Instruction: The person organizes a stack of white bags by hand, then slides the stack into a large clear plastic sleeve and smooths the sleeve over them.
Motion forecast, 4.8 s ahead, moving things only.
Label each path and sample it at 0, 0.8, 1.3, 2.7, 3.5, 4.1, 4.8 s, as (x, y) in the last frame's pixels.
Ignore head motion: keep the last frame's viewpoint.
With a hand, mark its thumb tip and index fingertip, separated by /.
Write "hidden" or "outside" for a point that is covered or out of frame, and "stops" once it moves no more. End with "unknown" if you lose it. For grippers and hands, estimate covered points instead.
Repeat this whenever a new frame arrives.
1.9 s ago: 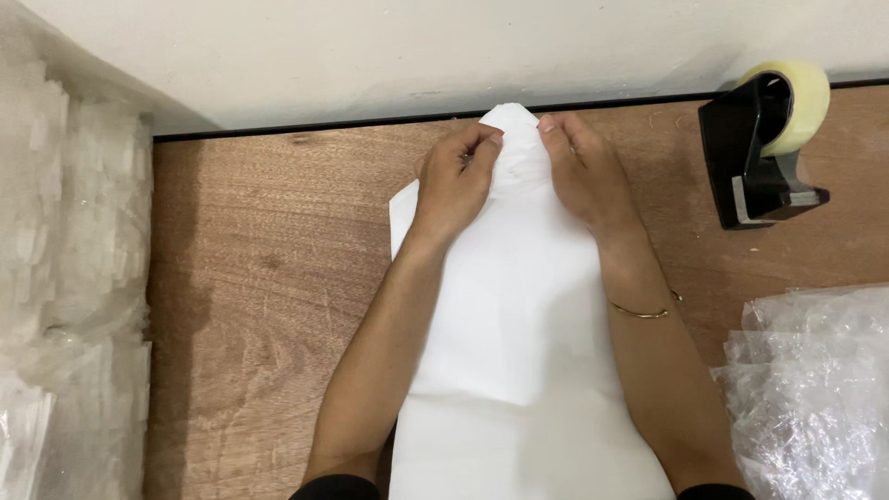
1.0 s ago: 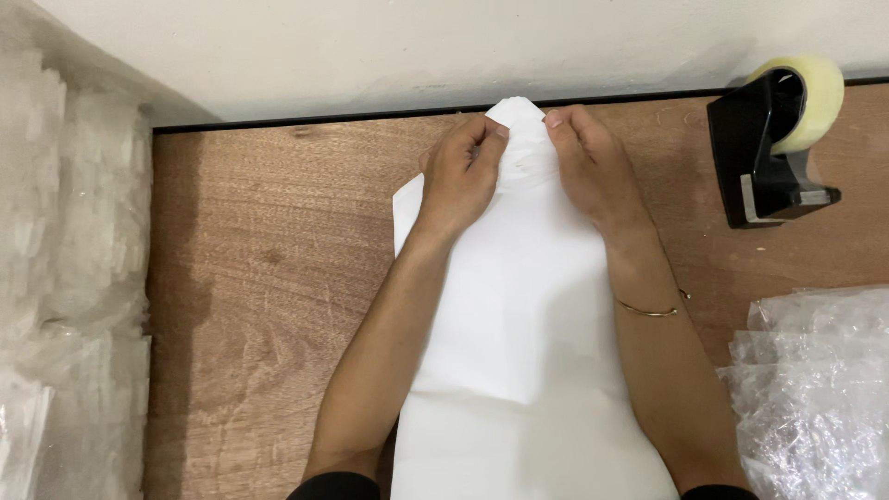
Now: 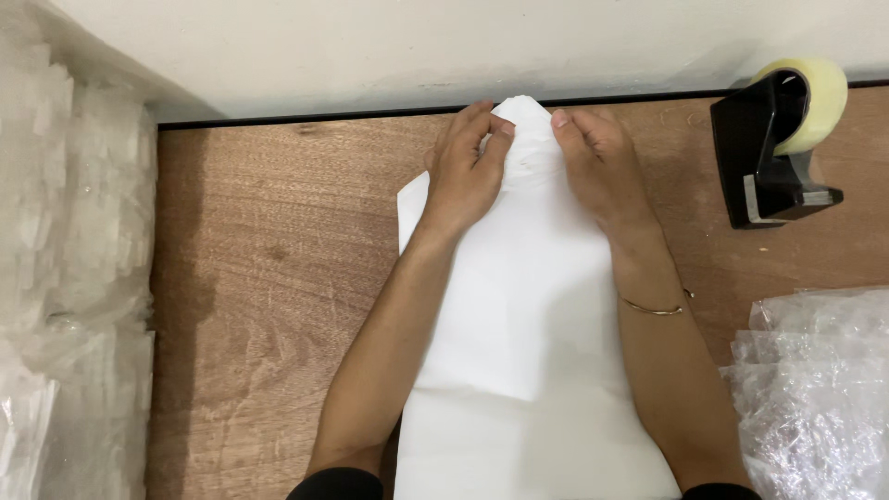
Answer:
left hand: (507, 129)/(515, 138) (508, 130)/(517, 129) (510, 130)/(518, 133) (509, 135)/(512, 142) (521, 149)/(504, 163) (520, 143)/(505, 153) (512, 155)/(523, 151)

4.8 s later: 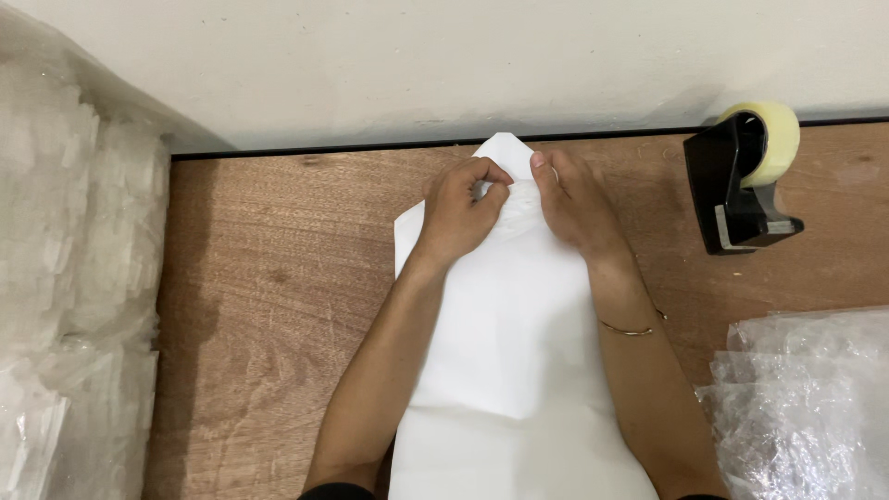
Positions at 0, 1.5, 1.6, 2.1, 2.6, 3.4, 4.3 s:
left hand: (500, 186)/(510, 184) (497, 169)/(502, 189) (505, 176)/(506, 182) (501, 182)/(505, 184) (504, 179)/(502, 190) stops

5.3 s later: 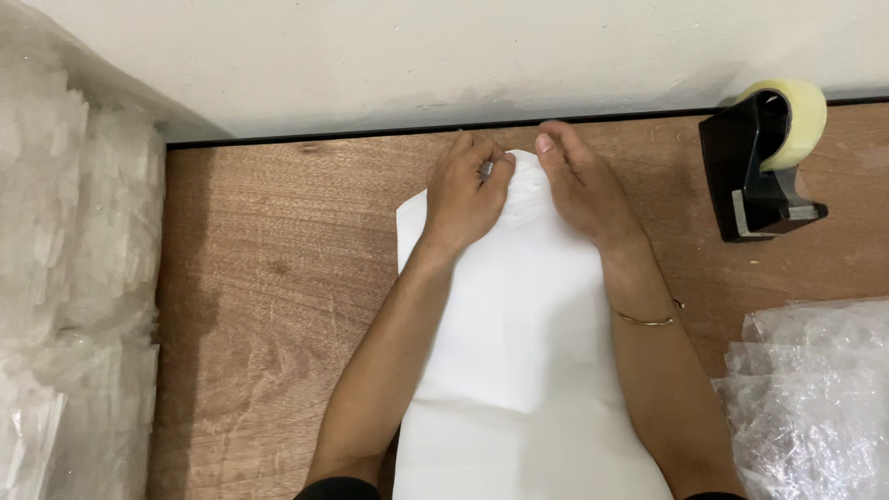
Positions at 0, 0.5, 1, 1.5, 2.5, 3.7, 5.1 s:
stack of white tote bags: (511, 357) (514, 359) (513, 359) (515, 365) (527, 394) (534, 369) (659, 323)
left hand: (507, 159)/(505, 174) (507, 158)/(507, 172) (507, 143)/(511, 156) (485, 158)/(509, 175) (507, 207)/(481, 144) (396, 287)/(401, 240) (558, 290)/(525, 235)
right hand: (544, 134)/(539, 131) (542, 136)/(522, 136) (549, 133)/(539, 183) (558, 142)/(531, 182) (592, 363)/(602, 279) (662, 319)/(655, 261) (835, 308)/(782, 261)

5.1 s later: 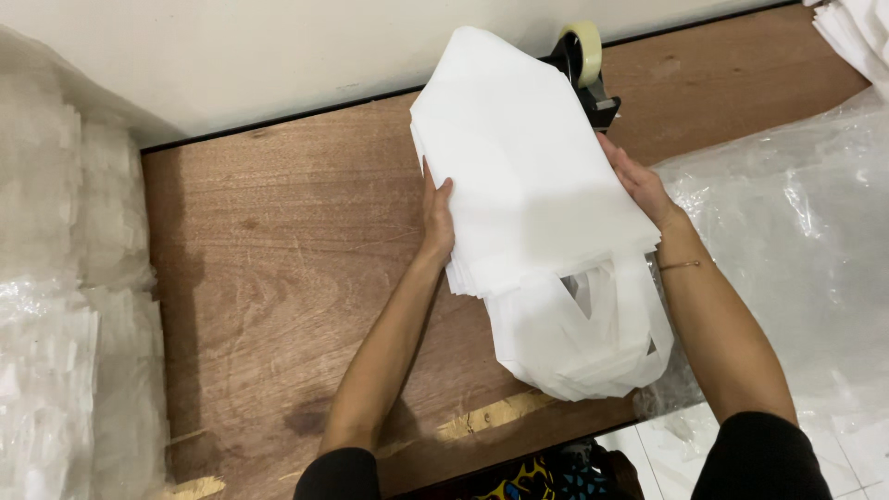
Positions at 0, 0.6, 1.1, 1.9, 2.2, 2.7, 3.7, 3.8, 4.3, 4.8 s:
stack of white tote bags: (535, 201) (557, 193) (644, 247) stops
clear plastic sleeve: hidden hidden (846, 261) (872, 284) (888, 293) outside outside outside (849, 241) (761, 193)
left hand: (451, 180)/(426, 155) (439, 138)/(406, 128) (752, 333)/(778, 289) (743, 452)/(862, 380) (770, 390)/(840, 423) (888, 333)/(866, 348) outside outside (884, 119)/(870, 142) (707, 190)/(743, 182)
right hand: (619, 148)/(594, 134) (641, 151)/(636, 128) outside outside outside outside (694, 339)/(723, 287) (718, 329)/(725, 289) (703, 344)/(723, 293) (703, 308)/(710, 256)

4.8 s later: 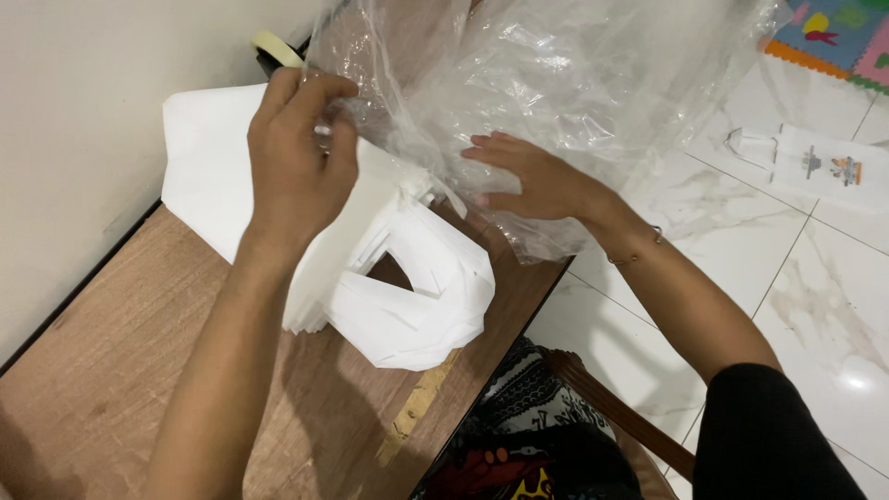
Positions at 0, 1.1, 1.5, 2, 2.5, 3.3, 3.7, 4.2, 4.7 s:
clear plastic sleeve: (410, 83) (426, 76) (421, 79) (374, 88) (340, 120) (327, 127) (325, 126) (335, 128) (328, 136)
left hand: (333, 119)/(354, 92) (376, 66)/(397, 20) (374, 69)/(388, 27) (335, 143)/(336, 88) (291, 195)/(266, 148) (289, 203)/(258, 157) (285, 207)/(253, 162) (282, 197)/(239, 162) (439, 201)/(451, 186)
right hand: (478, 201)/(462, 153) (490, 202)/(462, 176) (477, 210)/(470, 166) (453, 204)/(455, 188) (454, 199)/(452, 200) (450, 209)/(454, 200) (452, 205)/(451, 202) (461, 184)/(463, 199) (465, 196)/(466, 193)

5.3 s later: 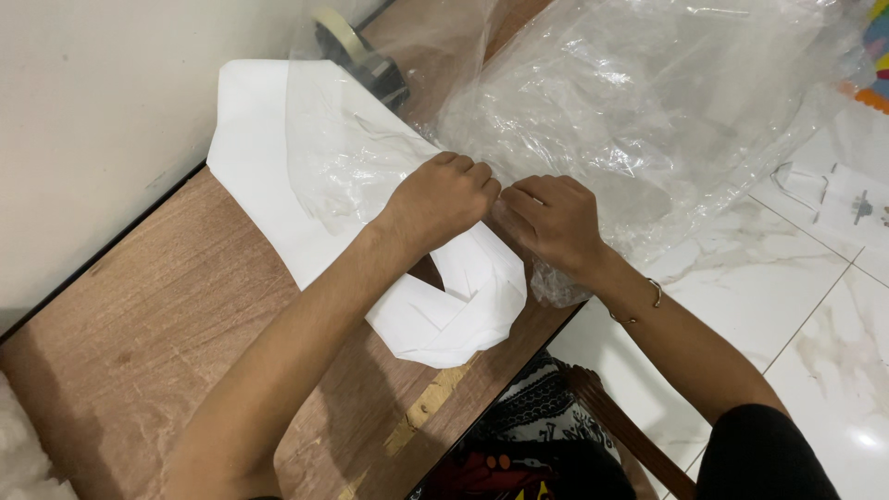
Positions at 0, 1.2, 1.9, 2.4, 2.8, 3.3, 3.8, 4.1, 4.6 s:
clear plastic sleeve: (382, 122) (404, 95) (268, 187) (124, 337) (119, 384) (106, 446) (155, 450) (158, 457) (177, 440)
left hand: (460, 200)/(476, 193) (360, 114)/(361, 115) (123, 191)/(160, 198) (30, 444)/(52, 433) (78, 467)/(106, 455) (152, 486)/(133, 475) (91, 485)/(105, 465) (111, 455)/(136, 449) (224, 445)/(235, 458)
right hand: (502, 206)/(505, 198) (526, 241)/(565, 173) (319, 274)/(272, 180) (238, 430)/(151, 386) (183, 414)/(144, 411) (199, 499)/outside outside (283, 489)/(289, 483) (314, 487)/(332, 474)

